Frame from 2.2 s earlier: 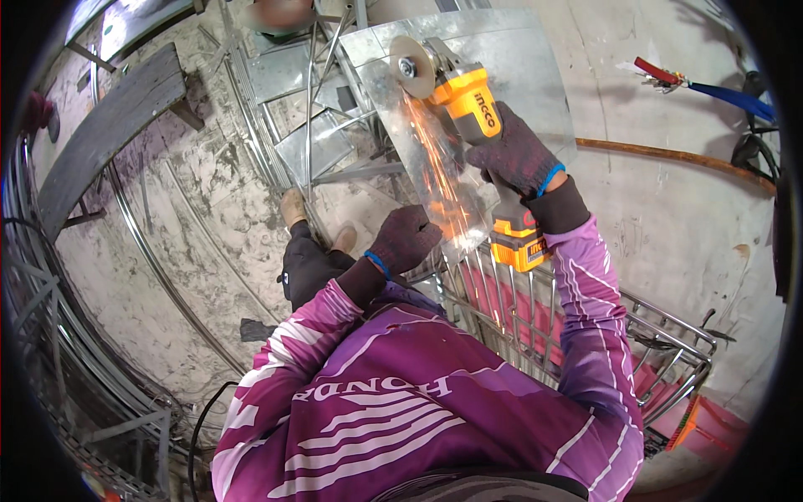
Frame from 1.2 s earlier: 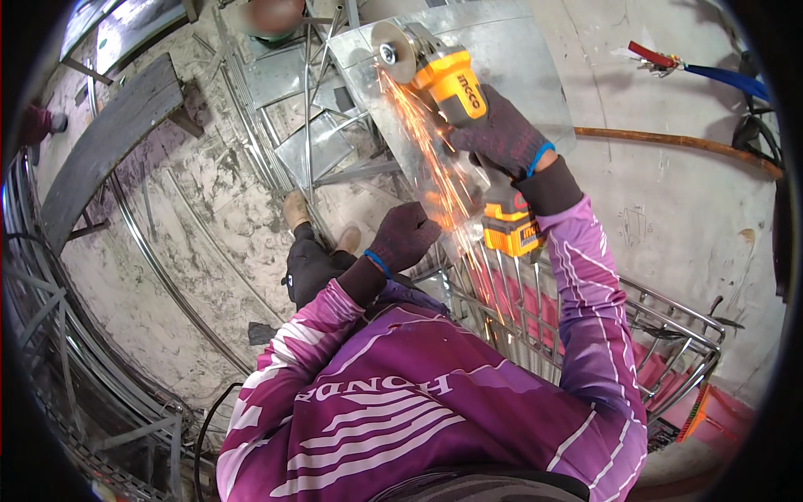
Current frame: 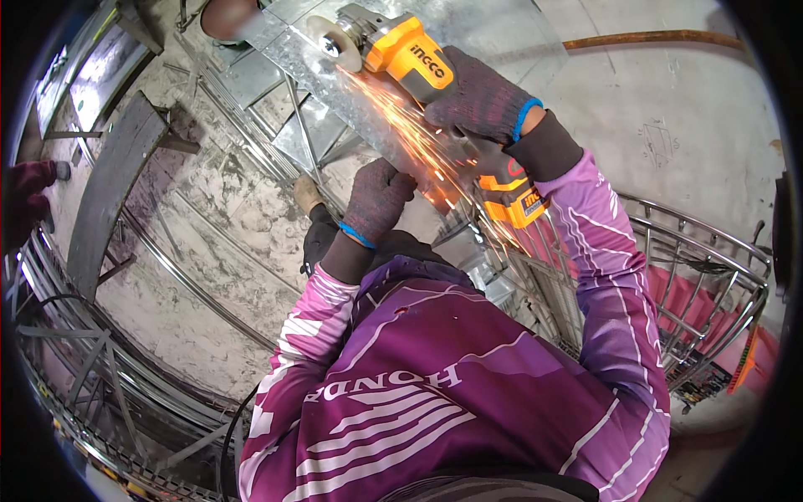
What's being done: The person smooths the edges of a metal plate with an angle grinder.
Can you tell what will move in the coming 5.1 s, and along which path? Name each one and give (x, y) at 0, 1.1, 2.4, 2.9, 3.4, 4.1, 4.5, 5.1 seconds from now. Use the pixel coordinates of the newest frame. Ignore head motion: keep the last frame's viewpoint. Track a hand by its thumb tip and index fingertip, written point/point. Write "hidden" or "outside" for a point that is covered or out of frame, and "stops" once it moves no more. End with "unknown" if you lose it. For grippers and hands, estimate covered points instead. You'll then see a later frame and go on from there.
orange cordless angle grinder: (424, 73) (503, 173) (568, 199) (580, 154) (576, 133) (566, 128) (567, 123) (562, 119)
galvanized metal plate: (408, 69) (411, 77) (391, 48) (381, 72) (348, 91) (338, 107) stops
left hand: (407, 177)/(407, 182) (399, 170)/(390, 179) (311, 131)/(303, 135) (282, 131)/(291, 141) (229, 161)/(230, 163) (218, 186)/(213, 179) (225, 188)/(220, 179) (226, 190)/(215, 181)
right hand: (429, 114)/(428, 80) (501, 206)/(505, 165) (560, 221)/(562, 200) (571, 175)/(571, 155) (572, 156)/(570, 135) (564, 152)/(558, 126) (566, 146)/(563, 126) (559, 149)/(558, 123)

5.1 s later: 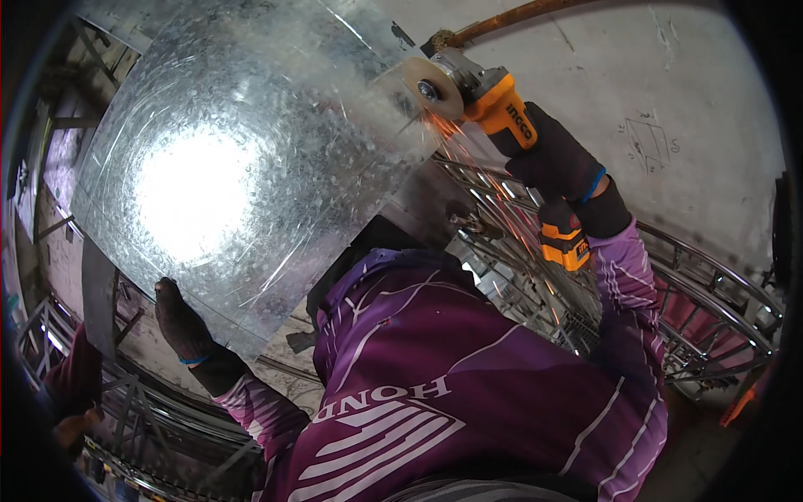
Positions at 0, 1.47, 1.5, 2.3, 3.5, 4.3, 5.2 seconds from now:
orange cordless angle grinder: (511, 123) (494, 99) (493, 98) (485, 90) (470, 73) (456, 59) (428, 35)
galvanized metal plate: (251, 158) (251, 152) (251, 152) (242, 153) (240, 154) (236, 150) (228, 154)
left hand: (170, 288)/(163, 277) (174, 287)/(167, 277) (174, 287)/(166, 277) (173, 290)/(174, 286) stops
right hand: (509, 169)/(506, 130) (497, 144)/(494, 111) (495, 142)/(493, 110) (484, 134)/(483, 101) (465, 114)/(463, 87) (452, 99)/(447, 67) (421, 80)/(422, 50)

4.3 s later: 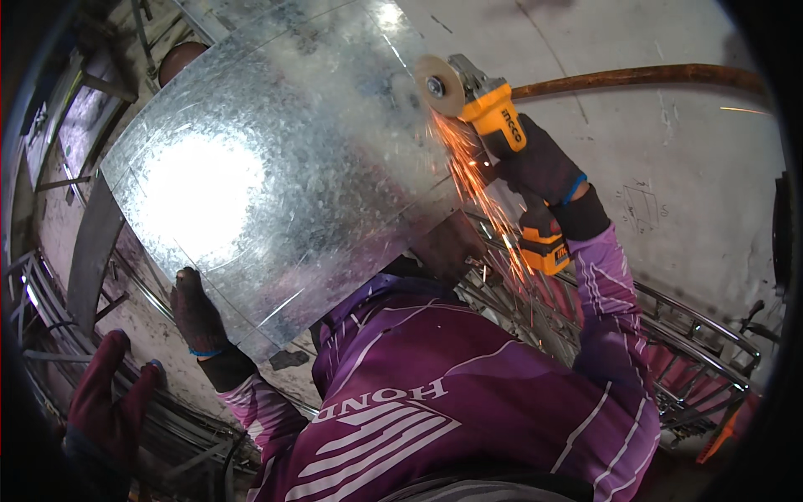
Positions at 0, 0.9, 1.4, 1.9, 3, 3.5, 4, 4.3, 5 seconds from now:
orange cordless angle grinder: (502, 129) (486, 107) (490, 113) (463, 63) (468, 71) (447, 34) (451, 39) (454, 44) (513, 157)
galvanized metal plate: (289, 163) (280, 165) (269, 165) (271, 164) (270, 163) (271, 165) (270, 163) (274, 169) (302, 167)
left hand: (189, 273)/(193, 280) (187, 278)/(192, 277) (187, 267)/(194, 287) (191, 269)/(196, 285) (189, 267)/(199, 281) (193, 268)/(202, 283) (192, 267)/(204, 278) (192, 266)/(202, 275) (191, 267)/(192, 262)
right hand: (494, 160)/(494, 134) (476, 142)/(478, 117) (490, 153)/(484, 121) (464, 105)/(461, 78) (465, 108)/(466, 82) (441, 70)/(447, 53) (446, 79)/(447, 55) (452, 80)/(458, 58) (507, 189)/(507, 166)

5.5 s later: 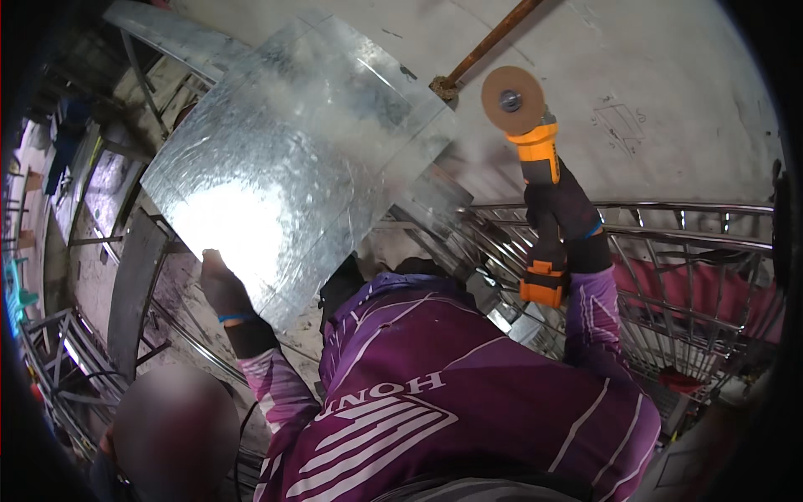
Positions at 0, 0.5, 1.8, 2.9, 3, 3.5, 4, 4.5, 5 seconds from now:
orange cordless angle grinder: (540, 169) (543, 254) (397, 353) (202, 399) (209, 390) (159, 353) (130, 288) (137, 275) (143, 278)
galvanized metal plate: (299, 161) (314, 179) (213, 249) (208, 273) (208, 273) (208, 273) (194, 174) (238, 150) (235, 263)
left hand: (218, 254)/(223, 257) (243, 220)/(245, 223) (276, 228)/(286, 228) (274, 383)/(266, 357) (275, 368)/(273, 353) (216, 334)/(208, 314) (175, 293)/(171, 272) (176, 286)/(175, 268) (175, 285)/(174, 274)
right hand: (530, 190)/(532, 169) (521, 259)/(523, 233) (409, 331)/(400, 321) (225, 368)/(231, 334) (229, 370)/(230, 334) (279, 322)/(281, 300) (273, 206)/(271, 213) (302, 183)/(300, 170) (319, 324)/(328, 306)

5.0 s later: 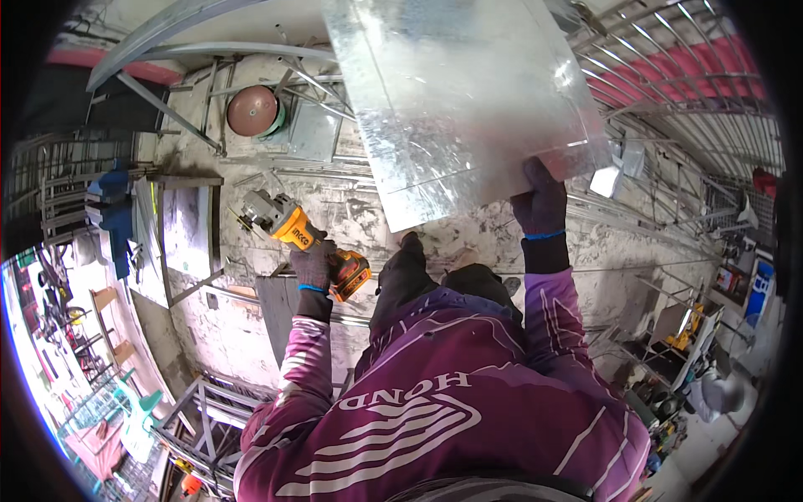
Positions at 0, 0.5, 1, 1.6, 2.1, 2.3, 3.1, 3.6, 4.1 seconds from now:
orange cordless angle grinder: (300, 236) (366, 274) (414, 239) (399, 183) (395, 176) (395, 175) (464, 180) stops
galvanized metal plate: (464, 94) (605, 224) (597, 247) (512, 174) (507, 171) (501, 170) (506, 169) stops
short square metal tube: hidden hidden hidden (468, 192) (468, 192) (468, 192) (468, 192) (482, 199) (484, 199)
left hand: (327, 244)/(319, 235) (353, 256)/(343, 249) (399, 250)/(385, 244) (386, 196)/(377, 195) (379, 190)/(369, 186) (379, 188)/(369, 187) (468, 191)/(477, 176) (478, 187)/(475, 187) (458, 182)/(455, 179)
right hand: (534, 159)/(529, 142) (676, 274)/(669, 262) (630, 256)/(629, 251) (539, 204)/(536, 200) (499, 193)/(501, 195) (491, 200)/(496, 200) (485, 207)/(486, 209) (484, 203)/(483, 204) (484, 197)/(482, 198)

